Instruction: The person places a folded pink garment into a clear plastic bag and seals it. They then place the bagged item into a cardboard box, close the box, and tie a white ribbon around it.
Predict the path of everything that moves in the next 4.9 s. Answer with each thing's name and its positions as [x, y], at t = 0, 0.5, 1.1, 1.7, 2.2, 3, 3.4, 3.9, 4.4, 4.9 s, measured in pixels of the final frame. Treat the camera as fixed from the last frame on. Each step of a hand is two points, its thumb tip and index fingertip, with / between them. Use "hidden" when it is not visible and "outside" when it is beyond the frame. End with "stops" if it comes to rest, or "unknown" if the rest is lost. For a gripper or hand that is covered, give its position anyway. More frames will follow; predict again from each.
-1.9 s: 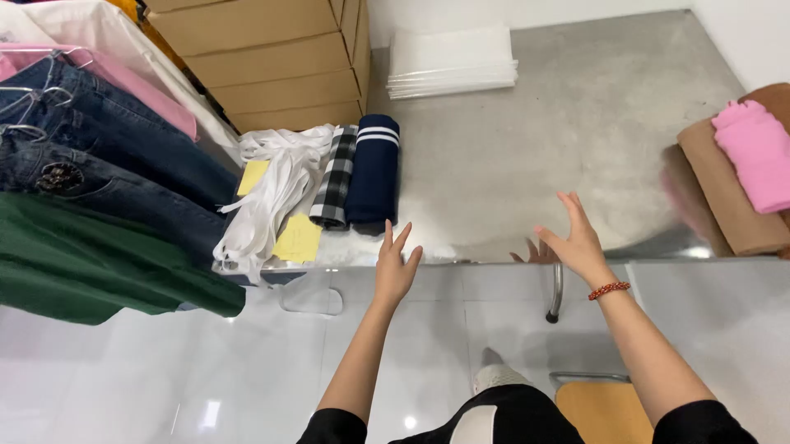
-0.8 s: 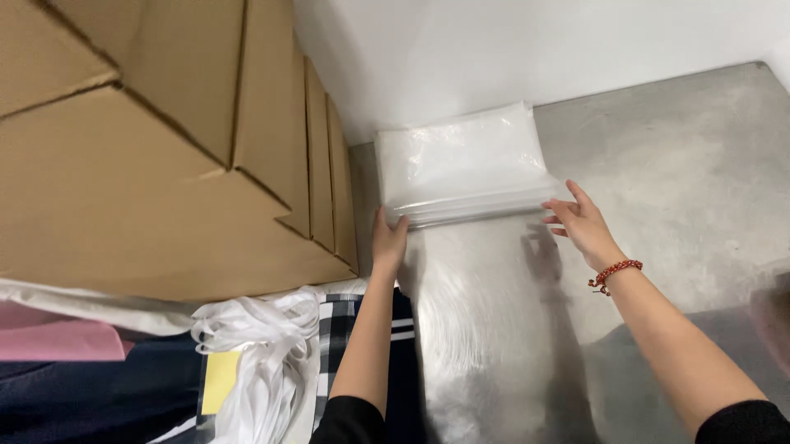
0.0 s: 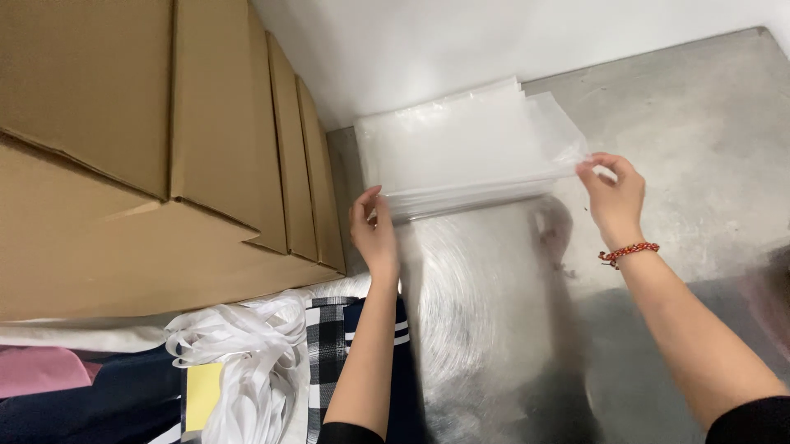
clear plastic bag: [481, 150] [619, 215] [631, 281] [650, 313] [651, 321] [646, 321] [662, 327] [666, 330] [726, 374] [696, 350]
left hand: [379, 199]/[377, 188] [482, 250]/[458, 225] [544, 371]/[540, 367] [566, 423]/[534, 396] outside/[680, 436] [738, 426]/[729, 416] [665, 438]/[663, 426] [575, 436]/[575, 435] outside outside
right hand: [580, 166]/[586, 165] [761, 191]/[772, 193] outside/[774, 268] outside/[781, 400] outside/[789, 438] outside outside outside outside [636, 357]/[637, 322]

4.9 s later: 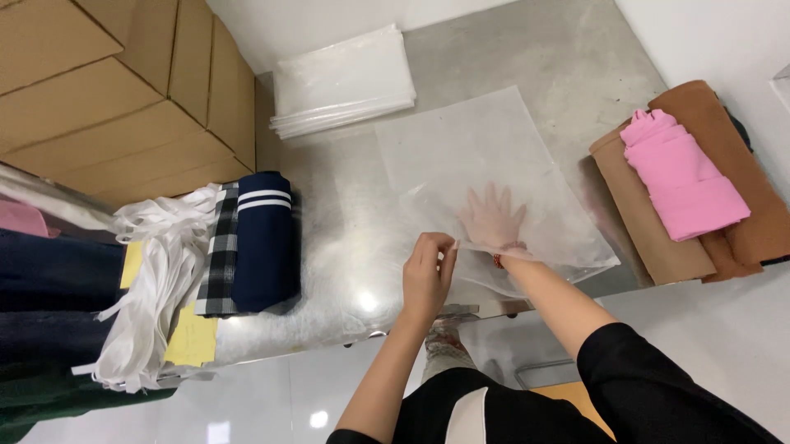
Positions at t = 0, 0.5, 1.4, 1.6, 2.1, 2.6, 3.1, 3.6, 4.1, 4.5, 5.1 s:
clear plastic bag: [484, 187] [523, 161] [505, 185] [500, 192] [501, 198] [502, 186] [501, 186] [489, 177] [490, 181] [492, 186] [477, 187]
rolled pink garment: [683, 175] [683, 175] [669, 167] [666, 172] [654, 177] [605, 295] [537, 279] [540, 266] [546, 248] [530, 245] [495, 217]
left hand: [452, 245]/[452, 247] [464, 251]/[465, 253] [492, 281]/[484, 262] [495, 283]/[485, 266] [494, 285]/[490, 270] [494, 261]/[500, 251] [513, 279]/[519, 263] [517, 283]/[513, 245] [513, 265]/[518, 241] [504, 279]/[515, 255] [458, 277]/[410, 253]
right hand: [458, 210]/[468, 191] [452, 190]/[479, 134] [667, 168]/[706, 145] [650, 186]/[699, 158] [640, 195]/[684, 167] [611, 327]/[583, 290] [531, 282]/[537, 282] [552, 239]/[539, 241] [556, 288]/[555, 262] [518, 300]/[523, 268] [498, 276]/[493, 234]

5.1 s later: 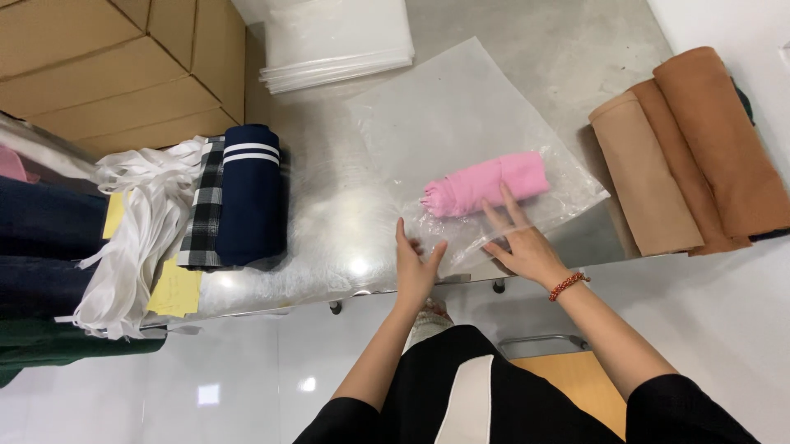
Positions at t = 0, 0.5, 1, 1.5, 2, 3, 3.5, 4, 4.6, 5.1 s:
clear plastic bag: [469, 154] [454, 146] [435, 145] [409, 132] [414, 135] [414, 144] [421, 155] [416, 160] [402, 162] [408, 152]
rolled pink garment: [485, 185] [460, 178] [429, 152] [400, 107] [395, 98] [399, 84] [398, 92] stops
left hand: [444, 245]/[398, 220] [415, 246]/[380, 223] [393, 240]/[397, 228] [375, 235]/[379, 211] [361, 205]/[357, 187] [353, 215]/[360, 204] [354, 226]/[355, 215] [356, 229]/[354, 227] [374, 163]/[355, 139] [390, 145]/[380, 114]
right hand: [485, 246]/[482, 203] [451, 243]/[451, 199] [425, 199]/[423, 174] [396, 143]/[394, 123] [395, 137]/[392, 119] [401, 130]/[407, 115] [437, 199]/[449, 167] [446, 288]/[447, 239] [403, 129]/[401, 100] [386, 136]/[377, 113]

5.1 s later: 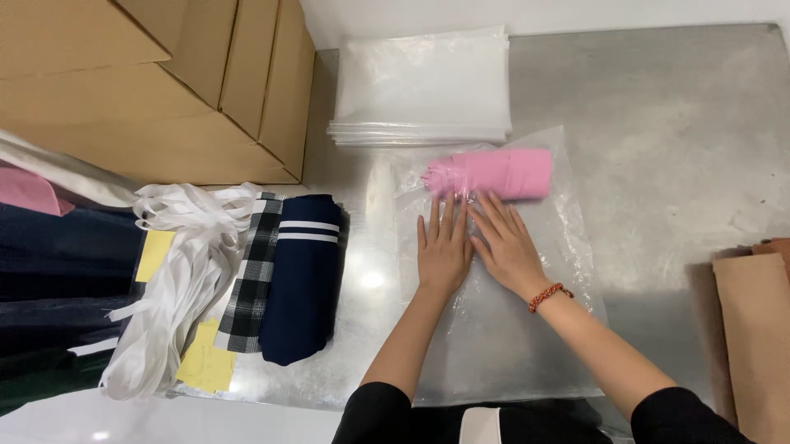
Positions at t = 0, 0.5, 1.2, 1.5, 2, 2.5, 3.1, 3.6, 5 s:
clear plastic bag: [494, 259] [495, 262] [491, 241] [500, 239] [503, 261] [504, 271] [502, 276] [503, 297] [502, 276]
left hand: [470, 239]/[465, 202] [467, 248]/[452, 217] [449, 206]/[416, 167] [460, 225]/[444, 194] [448, 261]/[434, 232] [458, 311]/[451, 282] [455, 350]/[460, 332] [424, 403]/[420, 381] [410, 290]/[390, 281]
right hand: [472, 236]/[467, 208] [472, 253]/[465, 227] [495, 186]/[511, 150] [467, 242]/[467, 205] [553, 246]/[560, 220] [471, 329]/[466, 299] [480, 380]/[475, 355] [428, 421]/[431, 414] [588, 274]/[604, 266]

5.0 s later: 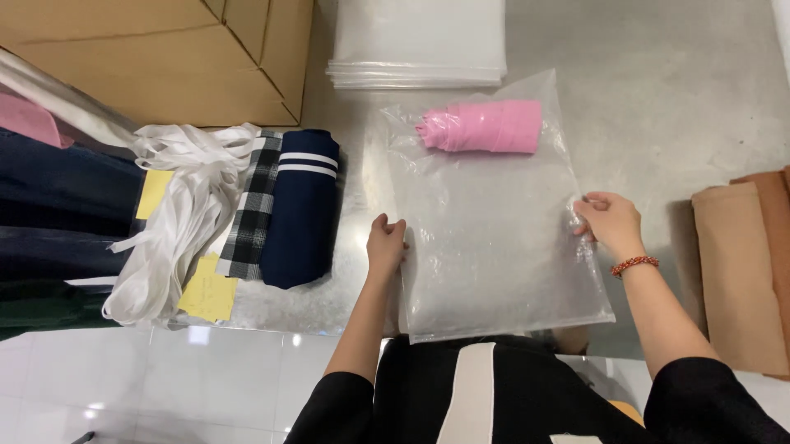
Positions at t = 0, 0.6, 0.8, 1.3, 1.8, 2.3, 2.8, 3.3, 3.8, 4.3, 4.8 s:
clear plastic bag: [491, 210] [489, 186] [483, 151] [482, 166] [477, 207] [479, 208] [476, 205] [482, 219] [477, 227] stops
rolled pink garment: [479, 127] [480, 126] [478, 111] [475, 139] [475, 166] [475, 171] [474, 171] [484, 192] [483, 205] stops
left hand: [404, 222]/[385, 219] [396, 193]/[403, 198] [377, 120]/[384, 133] [367, 172]/[373, 188] [393, 267]/[383, 276] [385, 191]/[379, 195] [393, 178]/[397, 186] [394, 199]/[398, 209] [392, 217]/[387, 223] [487, 230]/[479, 195] [485, 235]/[480, 199]
right hand: [572, 205]/[587, 200] [586, 164]/[584, 184] [605, 101]/[599, 124] [609, 167]/[599, 178] [569, 257]/[576, 262] [558, 176]/[561, 173] [552, 169]/[555, 170] [571, 192]/[569, 191] [562, 213]/[566, 216] [498, 205]/[505, 182] [480, 220]/[490, 187]

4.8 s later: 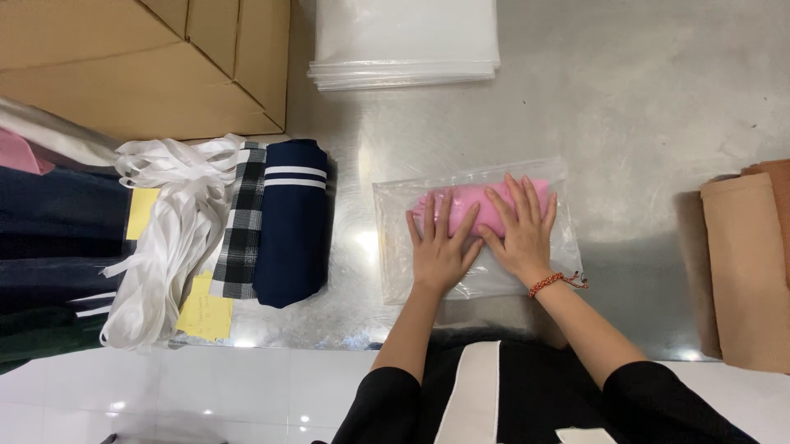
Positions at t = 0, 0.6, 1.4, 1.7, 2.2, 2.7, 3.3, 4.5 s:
clear plastic bag: [475, 232] [474, 232] [471, 233] [449, 255] [442, 268] stops
rolled pink garment: [481, 208] [477, 210] [479, 195] [458, 216] [453, 234] stops
left hand: [484, 240]/[477, 204] [453, 243]/[417, 201] [392, 277]/[382, 276] [369, 305]/[363, 306] [323, 279]/[303, 268] outside outside outside
right hand: [477, 225]/[487, 190] [478, 229]/[499, 187] [557, 257]/[573, 265] [536, 282]/[553, 293] [468, 221]/[478, 196] [48, 34]/outside unknown

